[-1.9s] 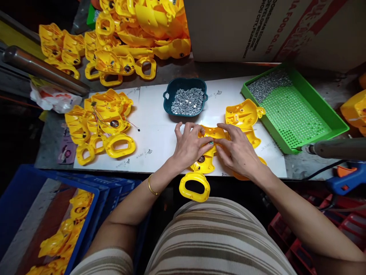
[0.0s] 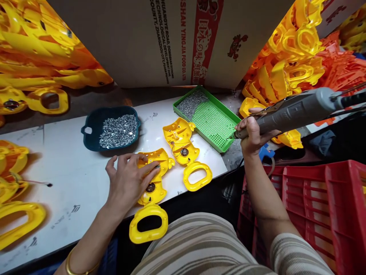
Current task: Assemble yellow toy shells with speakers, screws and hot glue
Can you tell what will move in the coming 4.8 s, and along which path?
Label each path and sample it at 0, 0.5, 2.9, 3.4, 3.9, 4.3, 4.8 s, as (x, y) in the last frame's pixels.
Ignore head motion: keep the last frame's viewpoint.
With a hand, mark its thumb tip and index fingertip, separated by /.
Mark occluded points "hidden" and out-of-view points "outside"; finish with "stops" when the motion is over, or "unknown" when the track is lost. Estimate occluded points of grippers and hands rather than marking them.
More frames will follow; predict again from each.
yellow toy shell with handle: (152, 188) (152, 187) (132, 189) (132, 184) stops
gray electric screwdriver: (289, 115) (285, 115) (242, 126) (242, 139) (243, 149) (263, 151) (263, 151)
left hand: (155, 165)/(157, 164) (155, 166)/(158, 165) (138, 170)/(140, 165) (181, 159)/(178, 152) (173, 154)/(174, 140) (177, 147)/(172, 132) (176, 144)/(177, 134)
right hand: (251, 117)/(249, 113) (249, 117)/(249, 116) (207, 137)/(211, 126) unknown

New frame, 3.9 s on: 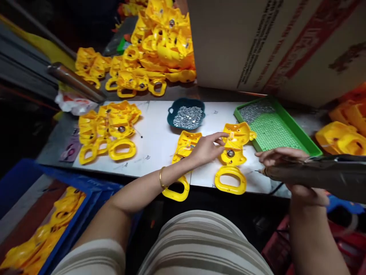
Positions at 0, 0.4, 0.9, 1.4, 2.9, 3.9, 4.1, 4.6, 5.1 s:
yellow toy shell with handle: (233, 154) (233, 154) (234, 153) (237, 155) (220, 155) (222, 161) stops
gray electric screwdriver: (320, 173) (360, 187) (360, 187) (360, 187) outside outside outside outside outside
left hand: (223, 148)/(228, 137) (229, 143)/(228, 129) (229, 140)/(232, 133) (236, 141)/(237, 138) (232, 144)/(236, 140) (234, 148)/(235, 146) stops
right hand: (293, 191)/(277, 151) (285, 150)/(266, 141) (237, 133)/(233, 135) (239, 132)/(235, 133) (321, 200)/(297, 158) (352, 143)/(350, 137) (340, 137)/(335, 133) (325, 129)/(323, 125) (337, 132)/(333, 125)

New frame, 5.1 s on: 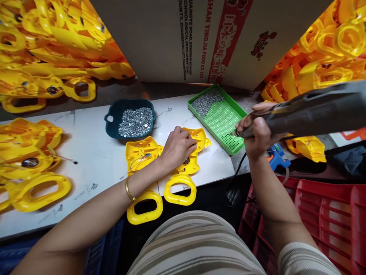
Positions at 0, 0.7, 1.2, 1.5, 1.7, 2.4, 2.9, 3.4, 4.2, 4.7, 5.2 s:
gray electric screwdriver: (306, 114) (259, 116) (256, 113) (259, 118) (261, 122) (270, 135) (274, 136) (260, 118) (251, 112) (271, 121) (272, 142)
left hand: (196, 145)/(198, 144) (196, 147)/(197, 146) (196, 146)/(196, 146) (195, 144)/(196, 142) (195, 145)/(195, 143) (196, 145)/(196, 141) (195, 145)/(194, 142) (196, 145)/(196, 143) (196, 144)/(194, 143) (197, 144)/(195, 143) (165, 184)/(167, 156)
right hand: (257, 117)/(256, 111) (208, 132)/(207, 121) (204, 133)/(204, 127) unknown

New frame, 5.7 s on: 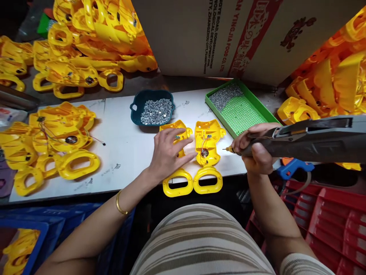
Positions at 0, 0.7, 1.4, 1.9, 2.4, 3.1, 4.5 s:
yellow toy shell with handle: (207, 154) (205, 152) (207, 152) (206, 153) (206, 153) (206, 153) (211, 160)
gray electric screwdriver: (309, 141) (302, 149) (311, 155) (308, 154) (309, 153) (301, 151) hidden
left hand: (196, 153)/(195, 139) (210, 136)/(210, 133) (208, 137)/(209, 134) (210, 138)/(210, 133) (210, 138)/(212, 133) (212, 139)/(213, 135) (218, 144)/(217, 141)
right hand: (252, 145)/(253, 131) (258, 153)/(262, 137) (261, 154)/(265, 140) (260, 153)/(265, 137) (261, 155)/(268, 139) (263, 156)/(266, 137) unknown

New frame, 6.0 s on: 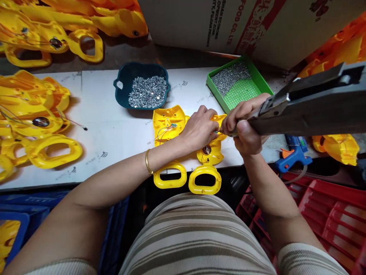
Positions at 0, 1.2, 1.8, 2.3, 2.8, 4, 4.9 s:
yellow toy shell with handle: (170, 142) (170, 142) (177, 143) stops
gray electric screwdriver: (303, 105) (335, 161) (285, 161) (281, 162) (277, 163) hidden hidden
left hand: (216, 132)/(215, 129) (218, 133)/(217, 128) (189, 148)/(184, 129) (152, 96)/(151, 87) (149, 88)/(148, 89) (214, 168)/(208, 167) (215, 169)/(213, 169)
right hand: (236, 124)/(234, 123) (304, 159)/(308, 134) (295, 166)/(298, 141) unknown

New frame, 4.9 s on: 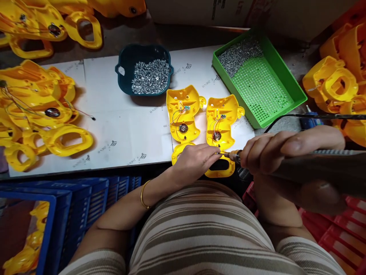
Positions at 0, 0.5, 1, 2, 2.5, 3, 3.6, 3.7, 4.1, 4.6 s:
gray electric screwdriver: hidden (317, 143) (304, 138) hidden hidden (291, 156) (322, 169) (319, 168) (313, 163) (309, 145)
left hand: (222, 154)/(220, 155) (225, 169)/(220, 154) (220, 174)/(219, 157) (212, 150)/(208, 137) (157, 84)/(158, 83) (170, 92)/(174, 88) (217, 153)/(221, 142) (217, 154)/(221, 142) (218, 155)/(226, 140) (225, 174)/(224, 160)

